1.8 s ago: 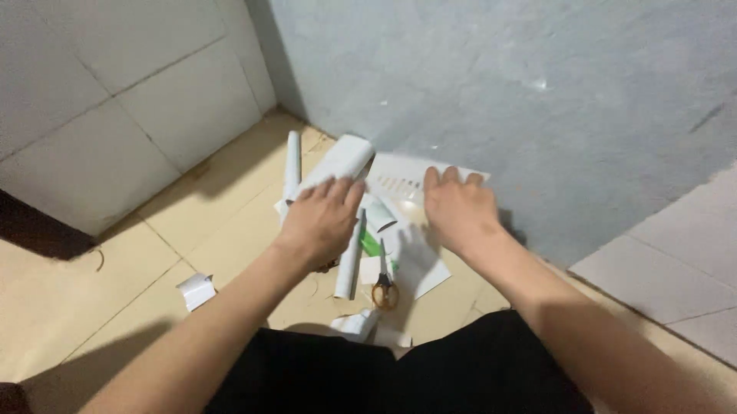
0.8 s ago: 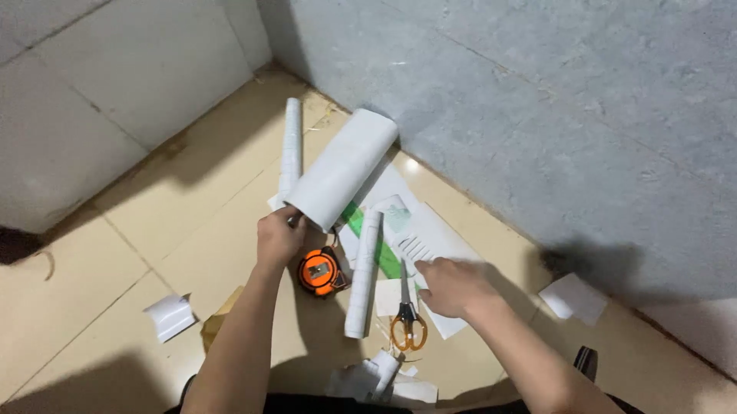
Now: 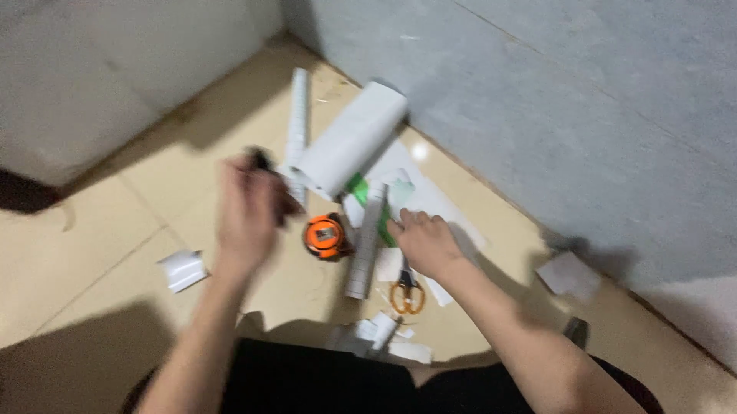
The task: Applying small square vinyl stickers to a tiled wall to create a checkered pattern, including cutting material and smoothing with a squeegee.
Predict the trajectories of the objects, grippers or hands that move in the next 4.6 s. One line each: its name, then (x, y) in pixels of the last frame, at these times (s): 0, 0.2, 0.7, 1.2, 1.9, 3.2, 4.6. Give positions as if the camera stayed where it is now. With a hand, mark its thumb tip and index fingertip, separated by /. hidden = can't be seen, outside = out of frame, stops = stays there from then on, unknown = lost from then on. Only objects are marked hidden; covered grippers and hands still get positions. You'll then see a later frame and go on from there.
grid-backed yellow vinyl roll: (367, 241) (367, 241) (400, 193) (448, 175) (462, 207) (401, 195) (383, 187)
left hand: (258, 185)/(271, 182) (334, 344)/(374, 313) (371, 337)/(376, 229) (420, 205)/(419, 168) (360, 312)/(353, 319) (390, 201)/(383, 175) (352, 179)/(354, 174)
right hand: (409, 241)/(397, 223) (383, 244)/(371, 234) (406, 230)/(409, 209) (422, 227)/(413, 197) (446, 172)/(436, 183) (394, 199)/(402, 171) (402, 210)/(406, 196)

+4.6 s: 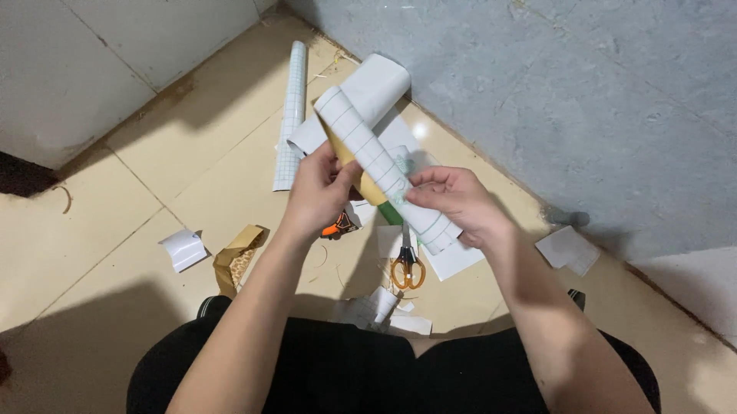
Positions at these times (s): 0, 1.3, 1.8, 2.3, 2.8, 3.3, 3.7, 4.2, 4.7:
grid-backed yellow vinyl roll: (389, 173) (460, 165) (466, 177) (467, 179) (468, 156) (498, 137) (520, 129) (536, 129) (578, 126)
orange-handled scissors: (407, 252) (407, 252) (407, 252) (407, 252) (407, 252) (407, 252) (414, 258) (405, 258) (396, 267)
left hand: (358, 163)/(360, 158) (384, 173)/(398, 170) (372, 192)/(418, 190) (407, 224)/(408, 157) (405, 185)/(401, 152) (411, 197)/(407, 172) (410, 257)/(403, 251) (397, 279)/(395, 274) (381, 281)/(384, 251)
right hand: (409, 197)/(413, 183) (441, 188)/(470, 158) (523, 137)/(455, 147) (440, 210)/(445, 173) (435, 210)/(440, 168) (449, 186)/(465, 153) (468, 180)/(488, 146) (481, 184)/(498, 139) (524, 178)/(523, 137)

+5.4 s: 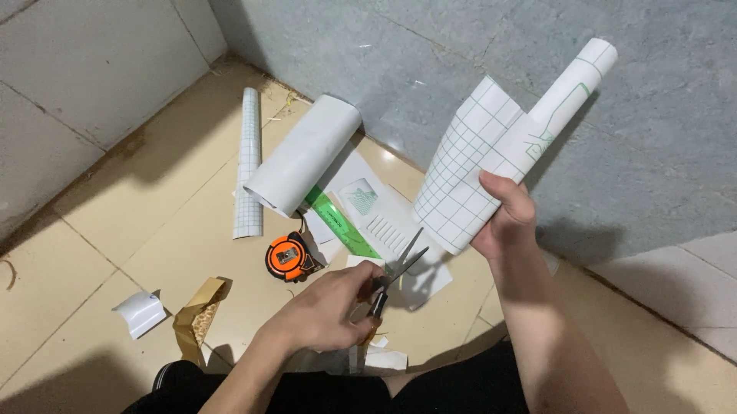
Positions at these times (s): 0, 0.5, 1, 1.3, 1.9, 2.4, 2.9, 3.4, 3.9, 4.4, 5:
grid-backed yellow vinyl roll: (525, 147) (505, 154) (499, 160) (499, 160) (502, 159) (502, 160) (502, 158) (493, 161) (487, 164) (483, 177) (483, 177)
orange-handled scissors: (386, 283) (385, 284) (386, 280) (388, 278) (388, 278) (388, 277) (391, 275) stops
left hand: (367, 326)/(375, 293) (367, 324)/(376, 294) (362, 318)/(377, 286) (361, 318)/(376, 287) (360, 317)/(376, 287) (362, 313)/(375, 289) (362, 311)/(370, 295) (366, 309)/(370, 294) (365, 303)/(375, 284) stops
right hand: (486, 182)/(476, 143) (468, 194)/(460, 158) (452, 195)/(464, 161) (451, 197)/(463, 161) (452, 195)/(468, 158) (452, 195)/(468, 159) (453, 197)/(467, 161) (445, 201)/(456, 164) (458, 193)/(463, 161) (448, 202)/(461, 162) (445, 200)/(455, 162)

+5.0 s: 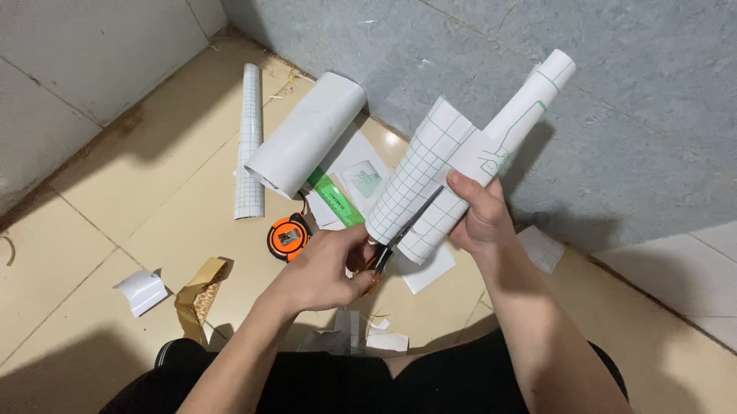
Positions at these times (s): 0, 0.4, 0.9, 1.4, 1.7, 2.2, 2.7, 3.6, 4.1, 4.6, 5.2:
grid-backed yellow vinyl roll: (487, 158) (487, 156) (499, 168) (496, 171) (490, 178) (483, 180) (483, 179) (472, 183) (467, 183) (461, 184) (482, 162)
orange-handled scissors: (388, 247) (384, 241) (387, 243) (385, 239) (387, 240) (386, 235) (383, 236) (392, 229) (389, 228) (389, 228) (352, 232)
small yellow vinyl piece with grid backing: hidden hidden hidden hidden hidden hidden hidden hidden hidden (390, 193) (351, 208)
left hand: (366, 278)/(365, 265) (368, 268)/(364, 241) (363, 270)/(367, 243) (359, 265)/(363, 242) (361, 267)/(362, 246) (365, 263)/(344, 227) (359, 258)/(335, 224) (369, 253)/(343, 213) (369, 253)/(345, 215) (371, 250)/(347, 214) (335, 264)/(331, 209)
right hand: (448, 180)/(459, 142) (449, 178)/(455, 140) (498, 158)/(479, 127) (499, 166)/(474, 134) (488, 173)/(463, 140) (473, 185)/(458, 141) (479, 181)/(470, 144) (450, 195)/(449, 150) (445, 195)/(441, 152) (438, 201)/(438, 154) (472, 151)/(468, 129)

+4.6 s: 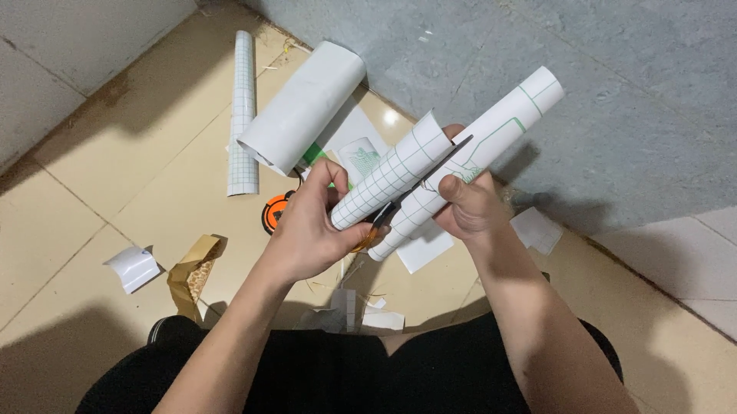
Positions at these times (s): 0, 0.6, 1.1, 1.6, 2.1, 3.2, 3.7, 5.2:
grid-backed yellow vinyl roll: (466, 162) (492, 139) (377, 240) stops
orange-handled scissors: (389, 208) (350, 211) (386, 235) (272, 145) (263, 160) (315, 163) (299, 153) (238, 168)
small yellow vinyl piece with grid backing: (391, 170) (349, 185) (377, 210) (382, 161) (371, 167) (395, 213) (383, 183) (398, 195)
left hand: (370, 231)/(345, 192) (331, 244)/(328, 186) (353, 271)/(387, 228) (298, 188)/(295, 144) (328, 181)/(284, 154) (375, 203)/(353, 148) (354, 180)/(324, 151) (303, 228)/(298, 177)
right hand: (442, 180)/(443, 130) (481, 126)/(477, 103) (423, 178)/(413, 117) (430, 156)/(438, 133) (406, 177)/(420, 129) (394, 213)/(385, 184) (400, 209)/(398, 156) (413, 221)/(406, 161)

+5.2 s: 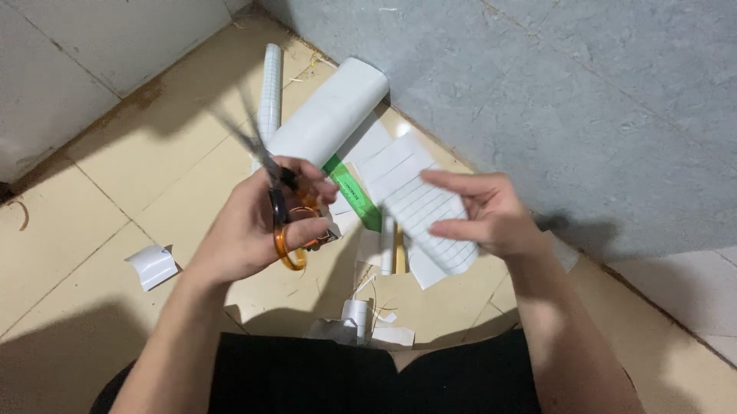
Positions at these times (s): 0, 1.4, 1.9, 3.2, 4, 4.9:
orange-handled scissors: (272, 173) (347, 138) (366, 145) outside hidden hidden
small yellow vinyl piece with grid backing: (420, 204) (407, 134) (401, 144) outside hidden hidden
left hand: (330, 232)/(326, 183) (382, 167)/(365, 136) (388, 186)/(379, 111) outside unknown
right hand: (435, 230)/(429, 171) (406, 170)/(396, 117) (414, 172)/(409, 107) outside unknown

